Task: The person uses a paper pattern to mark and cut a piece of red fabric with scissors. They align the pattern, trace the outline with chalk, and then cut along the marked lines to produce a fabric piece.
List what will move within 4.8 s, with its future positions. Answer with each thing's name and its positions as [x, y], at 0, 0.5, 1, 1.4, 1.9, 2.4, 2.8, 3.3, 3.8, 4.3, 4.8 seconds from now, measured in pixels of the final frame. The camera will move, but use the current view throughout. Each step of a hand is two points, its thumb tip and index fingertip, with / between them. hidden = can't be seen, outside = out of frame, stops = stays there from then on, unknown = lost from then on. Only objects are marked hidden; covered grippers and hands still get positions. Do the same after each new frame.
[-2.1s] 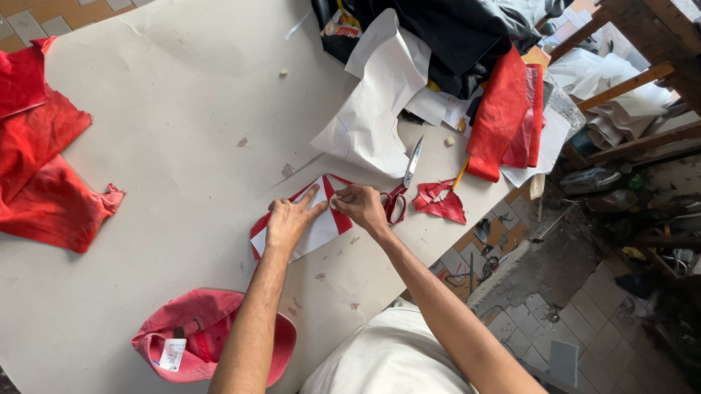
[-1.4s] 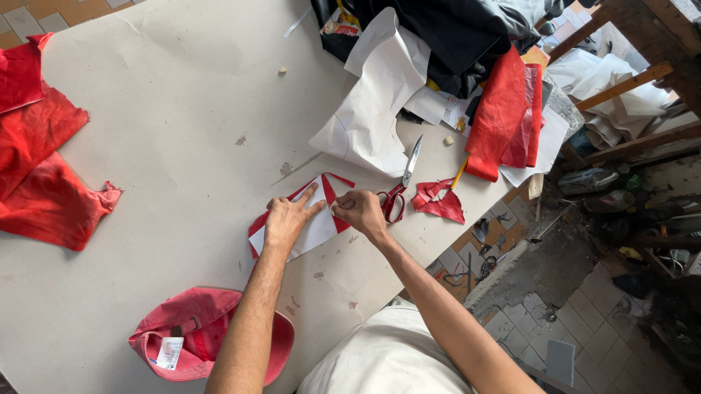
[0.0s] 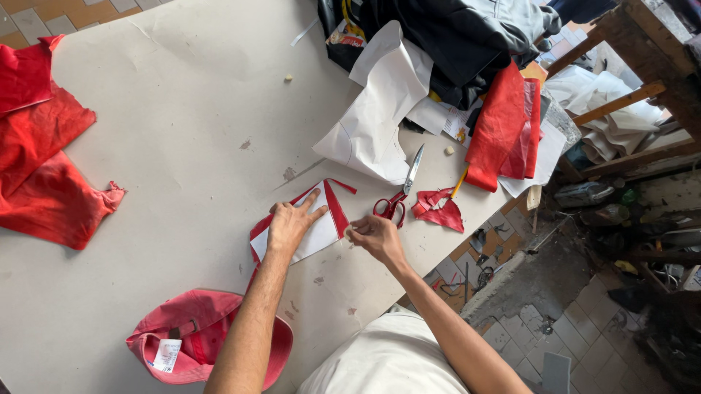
small pale chalk piece: [349, 231] [335, 213] [332, 203] [330, 193] [329, 183] [326, 177] [304, 187] stops
left hand: [288, 224]/[324, 204] [289, 224]/[324, 204] [287, 225]/[325, 205] [290, 225]/[324, 205] [287, 225]/[323, 205] [289, 227]/[324, 205] [292, 228]/[323, 204] [293, 228]/[322, 204] [282, 252]/[318, 206] [273, 246]/[316, 206] [271, 245]/[320, 204]
right hand: [348, 229]/[353, 227] [335, 211]/[339, 206] [333, 202]/[338, 197] [331, 193]/[336, 188] [329, 182]/[334, 177] [327, 177]/[331, 170] [302, 189]/[296, 185] [312, 187]/[302, 182] [313, 183]/[300, 180] [307, 188]/[297, 187] [296, 197]/[290, 195]

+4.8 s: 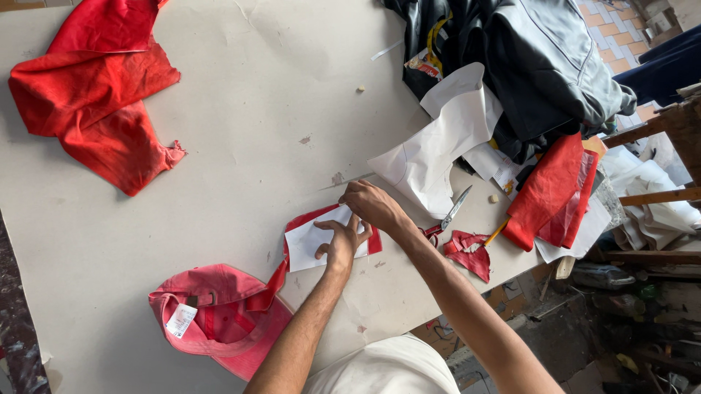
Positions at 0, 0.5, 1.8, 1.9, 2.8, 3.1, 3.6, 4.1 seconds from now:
small pale chalk piece: [357, 194] [356, 194] [323, 210] [321, 212] [321, 213] [315, 215] [304, 218] [309, 218]
right hand: [347, 205]/[341, 201] [355, 196]/[348, 191] [323, 211]/[320, 207] [322, 214]/[317, 208] [324, 216]/[317, 209] [318, 218]/[313, 213] [309, 218]/[302, 213] [312, 219]/[308, 212]

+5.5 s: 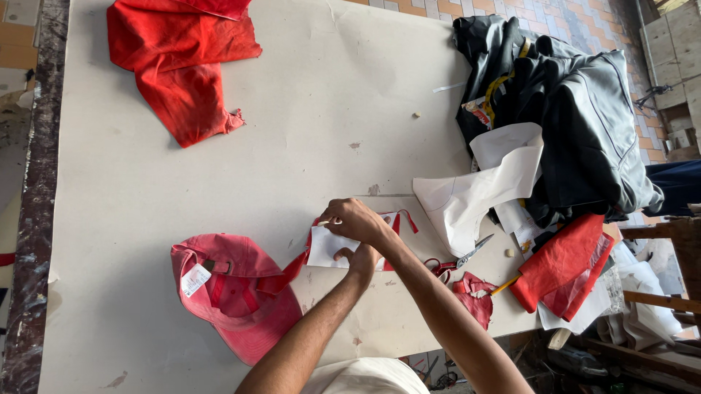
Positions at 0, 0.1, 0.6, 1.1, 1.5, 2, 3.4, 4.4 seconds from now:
left hand: [335, 252]/[385, 229] [334, 252]/[384, 226] [343, 244]/[387, 228] [338, 247]/[383, 236] [343, 252]/[367, 236] [317, 272]/[323, 259] [291, 265]/[290, 244] [315, 267]/[326, 250]
right hand: [331, 224]/[321, 219] [329, 225]/[320, 220] [317, 224]/[308, 218] [389, 244]/[383, 224] [392, 258]/[382, 232] [393, 268]/[384, 235] stops

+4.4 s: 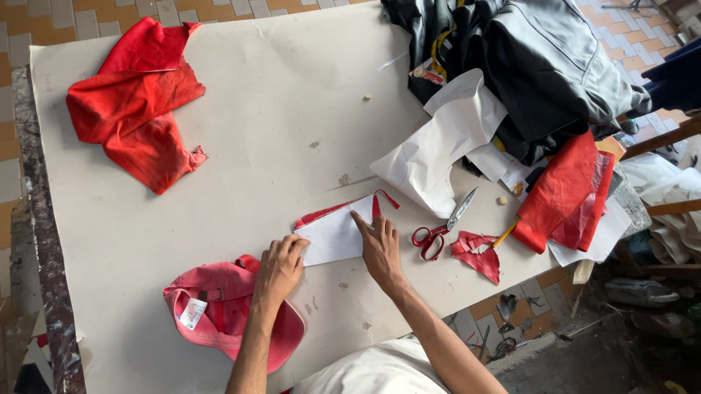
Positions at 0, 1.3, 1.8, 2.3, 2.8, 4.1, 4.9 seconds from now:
left hand: [302, 260]/[306, 241] [290, 247]/[307, 231] [307, 225]/[312, 219] [312, 224]/[312, 217] [314, 224]/[315, 217] [317, 224]/[317, 218] [323, 210]/[323, 195]
right hand: [375, 241]/[355, 212] [370, 246]/[372, 224] [332, 239]/[328, 228] [304, 233]/[307, 225] [303, 234]/[308, 227] [301, 236]/[305, 224] [300, 226]/[304, 219]

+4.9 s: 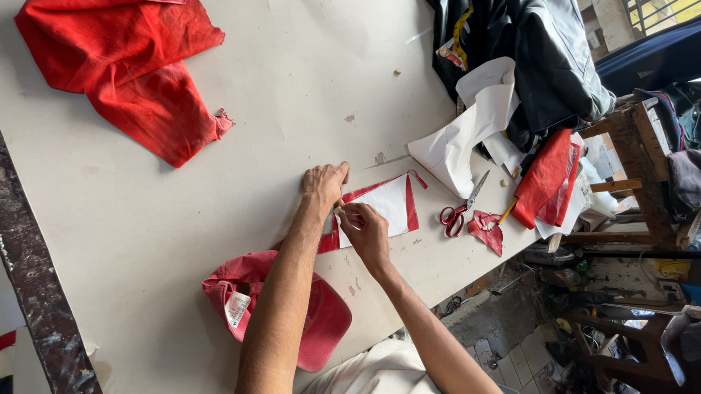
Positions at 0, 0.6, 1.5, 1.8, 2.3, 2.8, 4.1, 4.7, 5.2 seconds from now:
white paper pattern: [378, 209] [378, 209] [378, 209] [378, 209] [378, 209] [378, 209] [378, 209] [377, 267] [346, 223]
small pale chalk piece: [338, 211] [338, 212] [338, 216] [336, 210] [335, 211] [336, 215] [355, 281] [428, 275] [442, 250]
left hand: [341, 194]/[341, 178] [341, 203]/[341, 179] [341, 201]/[339, 179] [340, 198]/[340, 178] [341, 198]/[341, 176] [341, 207]/[339, 178] [334, 209]/[333, 187] [353, 304]/[355, 280] [335, 235]/[333, 230]
right hand: [341, 215]/[344, 207] [341, 218]/[343, 210] [340, 217]/[337, 210] [339, 215]/[338, 207] [339, 214]/[336, 207] [340, 219]/[339, 211] [351, 280]/[347, 271] [400, 267]/[398, 258] [395, 231]/[394, 222]

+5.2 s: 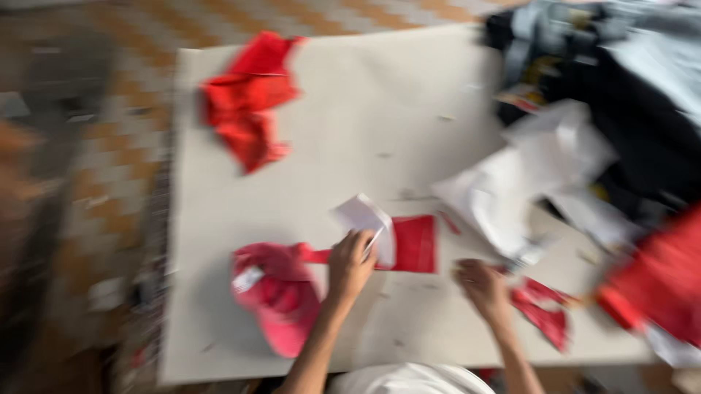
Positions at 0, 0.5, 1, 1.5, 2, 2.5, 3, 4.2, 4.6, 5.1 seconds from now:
white paper pattern: [367, 227] [338, 183] stops
red fabric piece with thin tail: [401, 244] [401, 244] [394, 242] [411, 248] [413, 246] [419, 249] stops
small pale chalk piece: [454, 275] [474, 253] [495, 230] stops
red-handled scissors: [513, 266] [517, 265] [520, 264] [474, 327] [355, 328] [362, 312] [358, 307] [358, 299] stops
left hand: [372, 246]/[368, 239] [377, 239]/[376, 217] [338, 262]/[332, 246] [364, 267]/[358, 248] [363, 261]/[358, 241] [364, 269]/[357, 242] [347, 293]/[366, 250] [364, 274]/[362, 267] [362, 272]/[360, 266] [374, 261]/[369, 250]
right hand: [460, 278]/[462, 269] [436, 242]/[452, 235] [502, 280]/[533, 273] [470, 334]/[462, 339] [367, 356]/[357, 382] [372, 338]/[356, 358] [363, 331]/[353, 351] [360, 320]/[352, 343] [357, 320]/[353, 342] [361, 322]/[360, 345]

